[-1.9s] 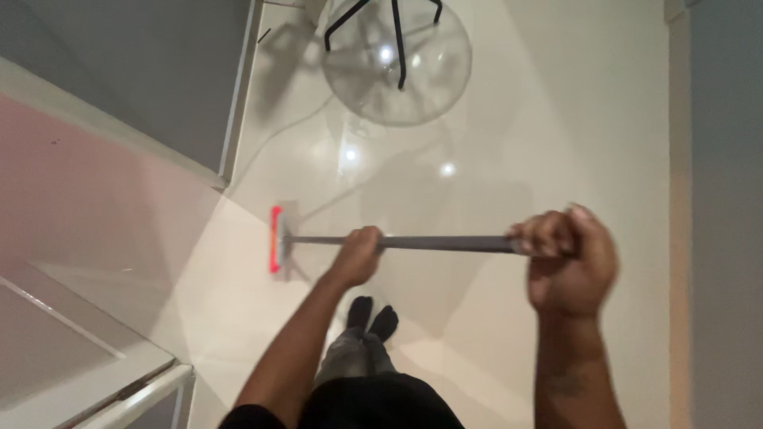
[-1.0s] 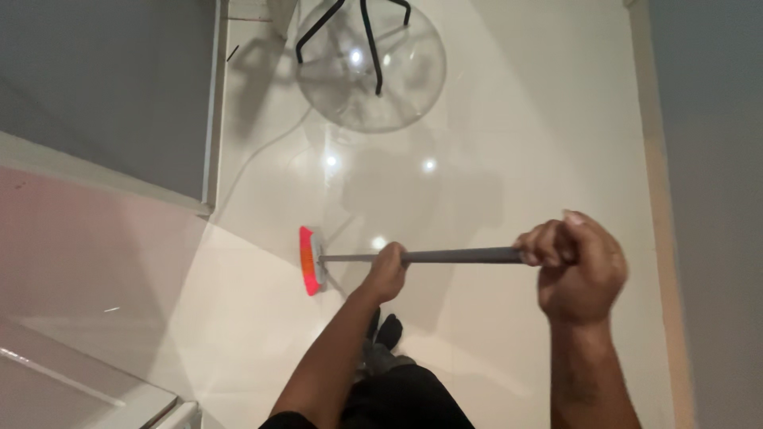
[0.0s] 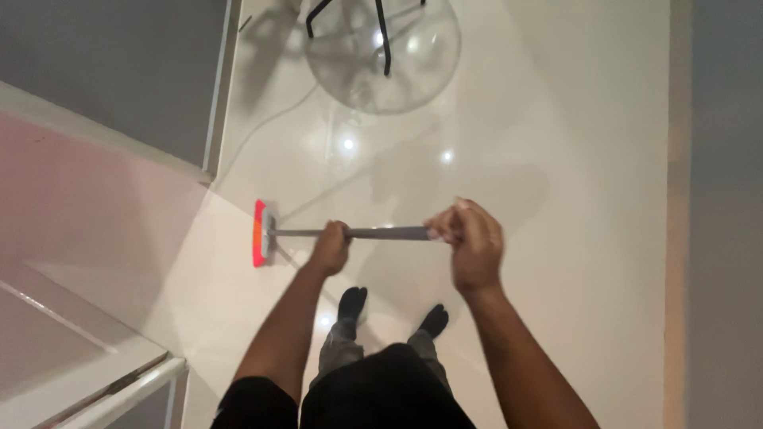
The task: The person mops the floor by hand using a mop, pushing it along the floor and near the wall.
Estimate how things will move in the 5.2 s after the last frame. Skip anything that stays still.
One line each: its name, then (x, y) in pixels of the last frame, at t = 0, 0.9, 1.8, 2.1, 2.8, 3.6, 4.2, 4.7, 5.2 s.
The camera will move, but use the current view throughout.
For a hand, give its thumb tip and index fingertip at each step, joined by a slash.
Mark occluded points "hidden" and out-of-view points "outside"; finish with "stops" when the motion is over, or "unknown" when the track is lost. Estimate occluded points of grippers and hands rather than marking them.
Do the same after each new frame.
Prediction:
mop with grey handle and red head: (355, 234) (341, 245) (508, 253) (454, 259) (458, 259) (462, 250) (477, 247) (586, 258) (487, 249)
left hand: (350, 237)/(346, 232) (329, 246)/(328, 242) (486, 251)/(483, 247) (430, 257)/(423, 256) (438, 258)/(432, 257) (434, 254)/(431, 253) (445, 244)/(446, 238) (547, 256)/(547, 250) (452, 249)/(448, 245)
right hand: (464, 201)/(450, 227) (452, 226)/(439, 248) (755, 239)/(736, 277) (680, 243)/(668, 274) (635, 232)/(622, 261) (653, 237)/(637, 263) (652, 236)/(636, 265) outside (647, 230)/(643, 255)

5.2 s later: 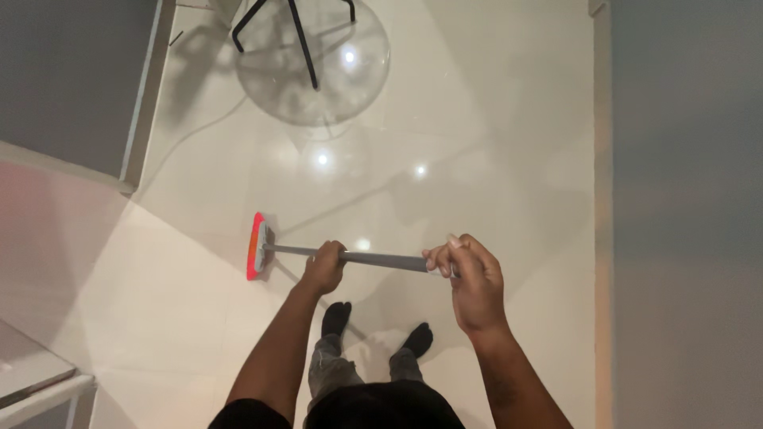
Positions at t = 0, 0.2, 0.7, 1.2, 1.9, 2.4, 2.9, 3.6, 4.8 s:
mop with grey handle and red head: (351, 256) (368, 252) (464, 265) (411, 262) (445, 260) (505, 273) (388, 264) (526, 277) (538, 268)
left hand: (344, 257)/(342, 253) (361, 254)/(359, 246) (454, 264)/(451, 261) (397, 263)/(396, 259) (428, 257)/(427, 255) (487, 270)/(483, 267) (373, 263)/(372, 260) (499, 271)/(498, 267) (504, 264)/(502, 261)
right hand: (456, 238)/(450, 263) (480, 230)/(474, 257) (656, 256)/(642, 289) (600, 256)/(584, 280) (611, 259)/(595, 287) outside (514, 262)/(502, 287) outside/(751, 338) outside/(746, 327)

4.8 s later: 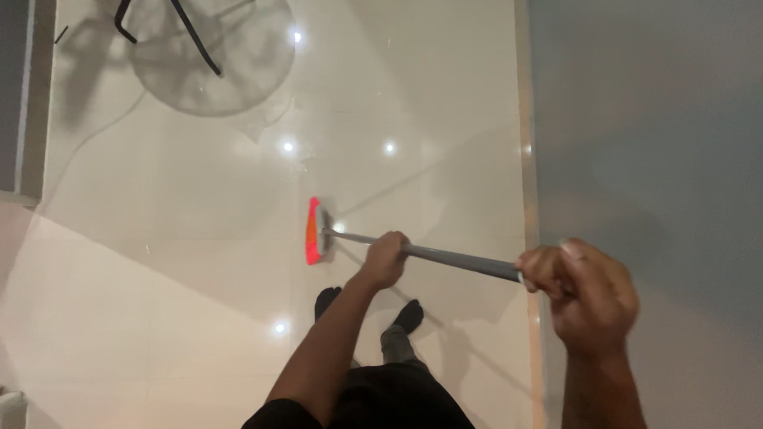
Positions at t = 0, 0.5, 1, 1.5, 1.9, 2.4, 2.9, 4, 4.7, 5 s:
mop with grey handle and red head: (412, 250) (376, 246) (376, 232) (484, 260) (423, 270) (428, 259) (530, 286) (505, 262) (480, 273) (456, 258)
left hand: (405, 250)/(404, 247) (366, 246)/(366, 240) (366, 233)/(363, 228) (464, 254)/(466, 249) (401, 265)/(400, 261) (408, 254)/(406, 249) (497, 280)/(493, 271) (473, 255)/(474, 250) (453, 270)/(448, 266) (427, 255)/(424, 248)
right hand: (579, 257)/(559, 288) (555, 220)/(542, 255) (493, 205)/(479, 232) (703, 257)/(686, 301) (592, 260)/(573, 280) (572, 250)/(565, 281) outside (677, 258)/(658, 289) (664, 266)/(649, 296) (604, 250)/(586, 274)

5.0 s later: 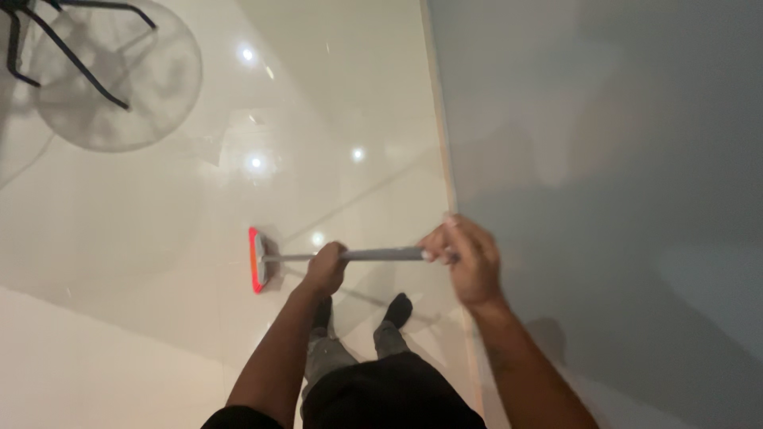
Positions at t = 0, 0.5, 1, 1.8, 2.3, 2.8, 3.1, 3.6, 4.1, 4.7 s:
mop with grey handle and red head: (352, 255) (451, 248) (418, 246) (546, 258) (482, 243) (609, 269) (491, 248) (499, 265) (477, 277) (413, 264)
left hand: (347, 258)/(343, 251) (442, 248)/(439, 242) (396, 251)/(392, 245) (510, 257)/(507, 250) (448, 246)/(443, 240) (553, 271)/(548, 260) (518, 261)/(514, 254) (551, 285)/(538, 260) (476, 298)/(477, 330) (403, 274)/(392, 315)
right hand: (456, 221)/(443, 249) (625, 223)/(617, 262) (565, 209)/(553, 235) outside/(755, 293) (656, 201)/(639, 231) outside (704, 270)/(673, 254) (462, 278)/(480, 248) (451, 269)/(459, 258) (404, 251)/(406, 249)

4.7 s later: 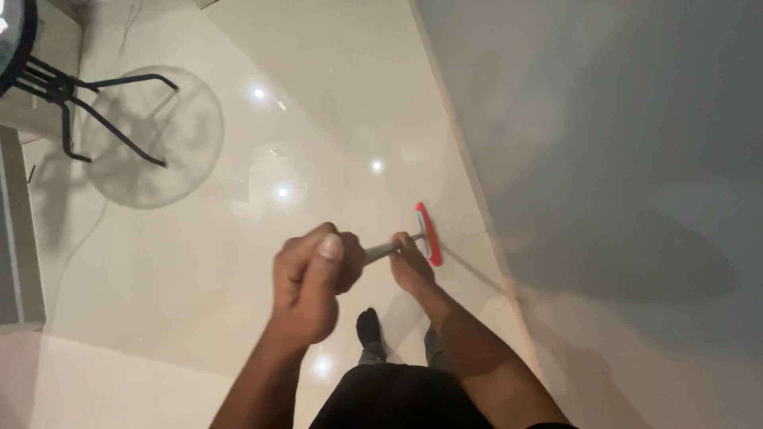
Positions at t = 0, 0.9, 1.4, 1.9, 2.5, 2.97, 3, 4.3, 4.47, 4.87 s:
mop with grey handle and red head: (385, 249) (398, 254) (287, 275) (341, 258) (283, 288) (327, 246) (331, 244) (274, 249) (272, 253) (187, 272)
left hand: (329, 236)/(332, 275) (311, 243)/(318, 281) (88, 290)/(114, 336) (202, 260)/(214, 292) (103, 314)/(121, 360) (181, 263)/(197, 299) (197, 254)/(210, 290) (118, 255)/(129, 287) (130, 244)/(139, 275) outside/(3, 299)
right hand: (391, 246)/(395, 244) (404, 247)/(412, 243) (321, 267)/(327, 259) (369, 255)/(378, 240) (308, 281)/(316, 274) (357, 246)/(359, 234) (362, 245)/(363, 231) (323, 254)/(326, 246) (322, 256)/(323, 248) (251, 275)/(255, 266)

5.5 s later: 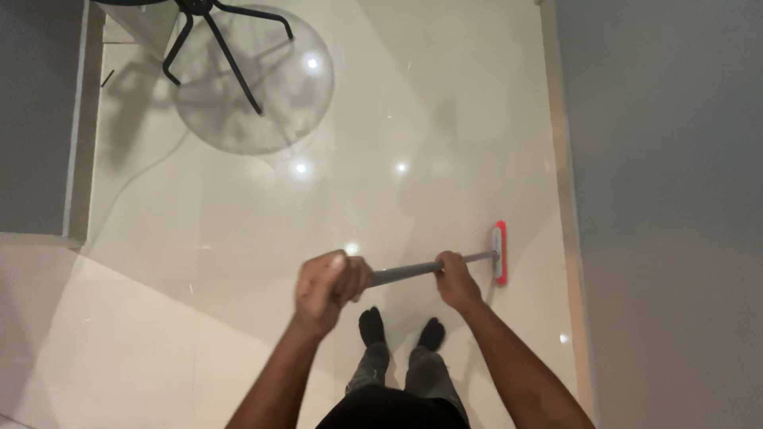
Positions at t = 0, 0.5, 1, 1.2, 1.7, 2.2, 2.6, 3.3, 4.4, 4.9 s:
mop with grey handle and red head: (432, 267) (376, 269) (393, 276) (430, 267) (410, 260) (291, 251) (334, 253) (176, 250) (170, 257) (268, 281)
left hand: (337, 257)/(335, 292) (287, 249)/(293, 293) (236, 312)/(258, 348) (317, 286)/(330, 318) (351, 224)/(351, 260) (51, 238)/(86, 279) (201, 221)/(205, 254) outside outside (61, 286)/(78, 319)
right hand: (437, 268)/(438, 262) (380, 266)/(384, 261) (394, 269)/(396, 261) (430, 262)/(430, 257) (404, 254)/(405, 250) (311, 255)/(317, 249) (357, 261)/(365, 250) (236, 258)/(244, 251) (233, 264)/(241, 255) (317, 279)/(319, 270)

